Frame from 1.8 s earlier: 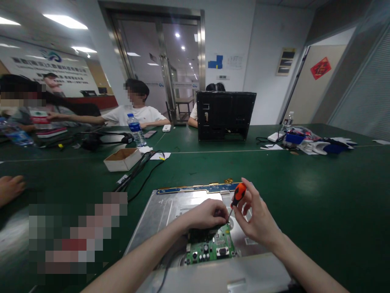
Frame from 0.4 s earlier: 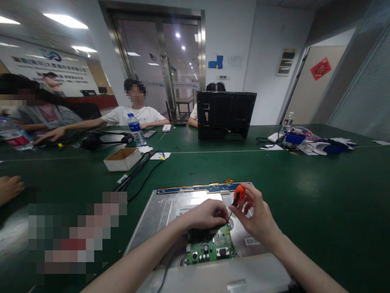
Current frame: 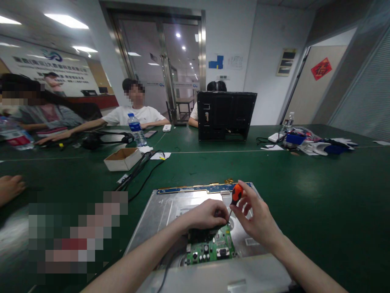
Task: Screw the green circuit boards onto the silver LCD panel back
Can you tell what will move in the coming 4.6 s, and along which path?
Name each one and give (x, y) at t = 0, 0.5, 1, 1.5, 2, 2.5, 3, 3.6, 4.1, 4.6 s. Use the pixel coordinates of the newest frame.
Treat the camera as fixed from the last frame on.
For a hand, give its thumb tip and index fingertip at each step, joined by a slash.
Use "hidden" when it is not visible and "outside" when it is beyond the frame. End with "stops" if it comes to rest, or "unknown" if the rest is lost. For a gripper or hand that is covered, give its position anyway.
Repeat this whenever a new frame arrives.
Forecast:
right hand: (236, 205)/(237, 181) (235, 204)/(237, 181) (237, 205)/(241, 179) (236, 202)/(238, 180) (236, 204)/(239, 181) (237, 204)/(240, 178) (236, 203)/(236, 180) (235, 204)/(237, 180) (236, 205)/(239, 179) (236, 203)/(243, 176)

